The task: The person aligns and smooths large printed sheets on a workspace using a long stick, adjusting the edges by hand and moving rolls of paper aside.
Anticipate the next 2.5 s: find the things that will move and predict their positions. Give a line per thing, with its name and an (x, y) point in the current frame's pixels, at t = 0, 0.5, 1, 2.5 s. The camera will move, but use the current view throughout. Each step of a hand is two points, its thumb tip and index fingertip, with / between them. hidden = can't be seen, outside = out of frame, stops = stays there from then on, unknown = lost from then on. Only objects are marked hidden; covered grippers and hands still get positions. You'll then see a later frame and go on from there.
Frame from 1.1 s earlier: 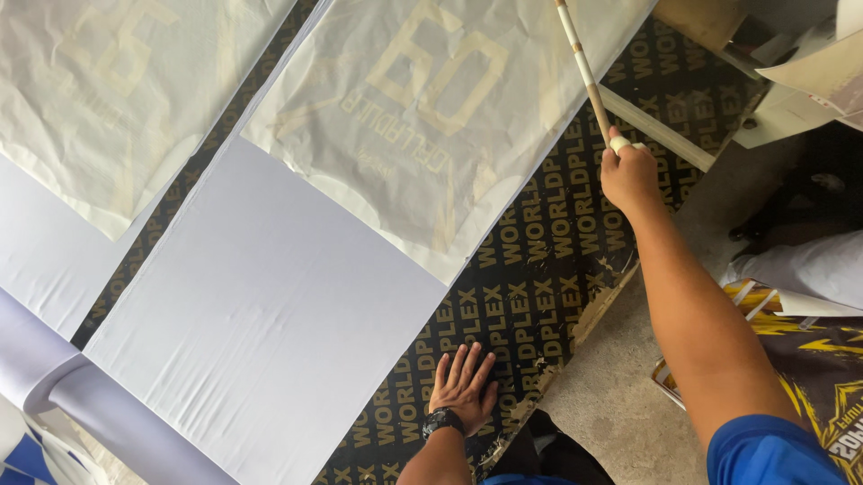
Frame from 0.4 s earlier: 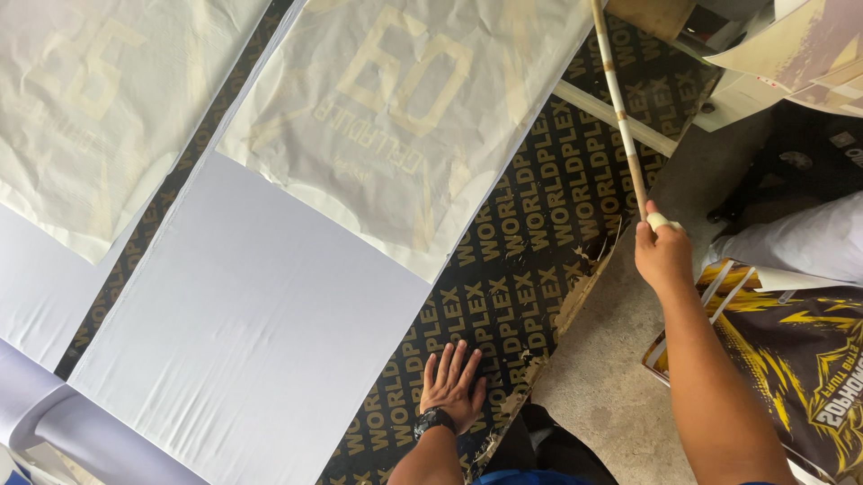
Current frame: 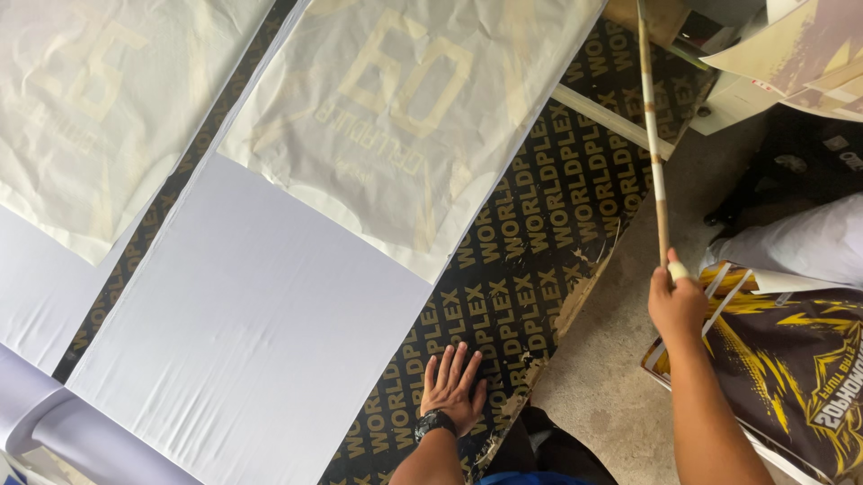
long wooden stick with white tape: (655, 159) (541, 81) (502, 31) (664, 123)
right hand: (659, 272)/(668, 258) (574, 168)/(577, 149) (517, 66)/(519, 47) (680, 239)/(691, 221)

